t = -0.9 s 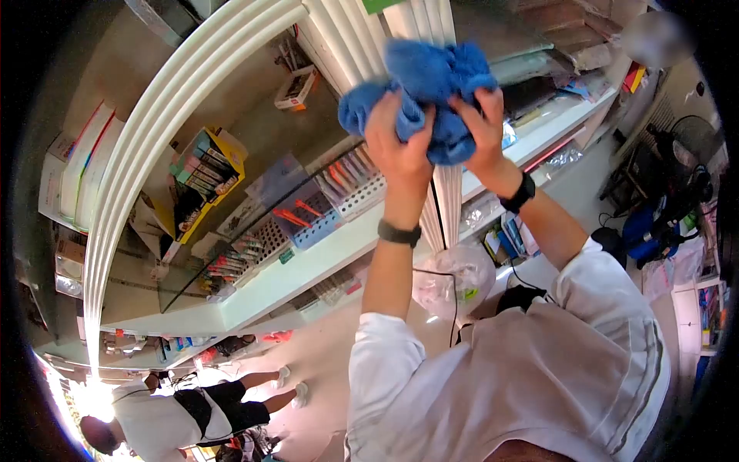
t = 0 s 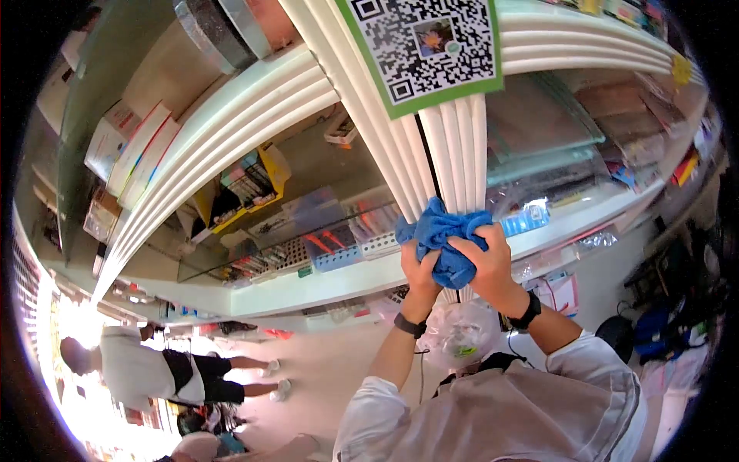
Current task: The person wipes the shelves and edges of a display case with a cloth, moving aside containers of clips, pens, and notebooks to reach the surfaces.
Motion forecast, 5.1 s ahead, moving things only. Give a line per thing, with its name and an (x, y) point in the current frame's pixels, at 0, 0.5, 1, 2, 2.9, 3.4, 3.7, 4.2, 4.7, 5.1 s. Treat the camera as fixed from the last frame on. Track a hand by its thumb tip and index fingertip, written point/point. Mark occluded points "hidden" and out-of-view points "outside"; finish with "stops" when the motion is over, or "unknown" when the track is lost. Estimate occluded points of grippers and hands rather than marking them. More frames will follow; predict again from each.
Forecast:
blue cleaning cloth: (445, 239) (423, 305) (283, 339) (255, 271) (307, 217) (355, 197) (336, 204) (337, 208) (360, 228) (392, 348)
left hand: (449, 250)/(441, 242) (407, 335)/(402, 297) (298, 376)/(308, 355) (275, 281)/(242, 256) (296, 223)/(294, 203) (344, 194)/(346, 173) (328, 217)/(328, 193) (324, 209)/(323, 190) (348, 226)/(351, 212) (384, 349)/(389, 333)
right hand: (459, 254)/(451, 239) (415, 335)/(433, 306) (253, 362)/(263, 357) (262, 281)/(237, 250) (320, 207)/(313, 192) (366, 181)/(357, 166) (352, 202)/(349, 196) (357, 196)/(347, 186) (378, 222)/(368, 207) (401, 349)/(398, 326)

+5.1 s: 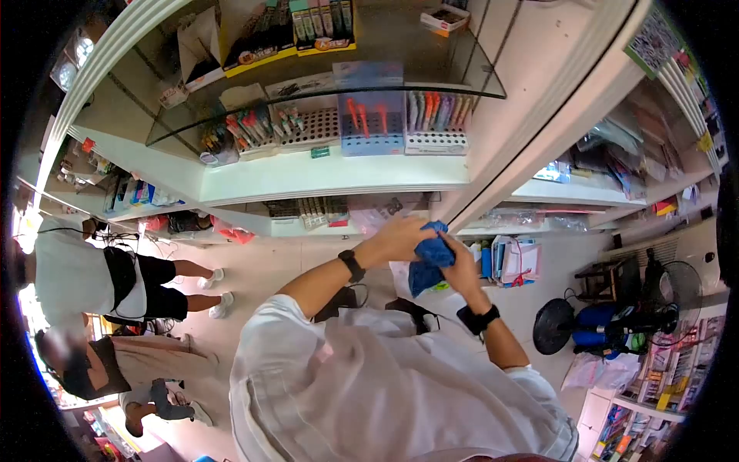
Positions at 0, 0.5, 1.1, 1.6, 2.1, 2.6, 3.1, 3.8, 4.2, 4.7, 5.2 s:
blue cleaning cloth: (431, 255) (281, 186) (274, 174) (240, 179) (249, 176) (289, 178) (250, 177) (350, 176) (425, 172) (436, 182) (514, 164)
left hand: (421, 256)/(435, 237) (276, 199)/(277, 173) (272, 193)/(275, 171) (243, 204)/(241, 181) (251, 192)/(244, 175) (284, 197)/(283, 175) (249, 194)/(245, 178) (344, 201)/(345, 178) (415, 199)/(425, 173) (425, 201)/(434, 180) (503, 174)/(508, 148)
right hand: (439, 258)/(442, 231) (298, 208)/(284, 172) (289, 199)/(281, 179) (261, 200)/(245, 181) (262, 196)/(253, 179) (298, 203)/(290, 184) (261, 193)/(254, 183) (361, 197)/(355, 184) (436, 198)/(433, 179) (440, 206)/(444, 191) (506, 171)/(532, 154)

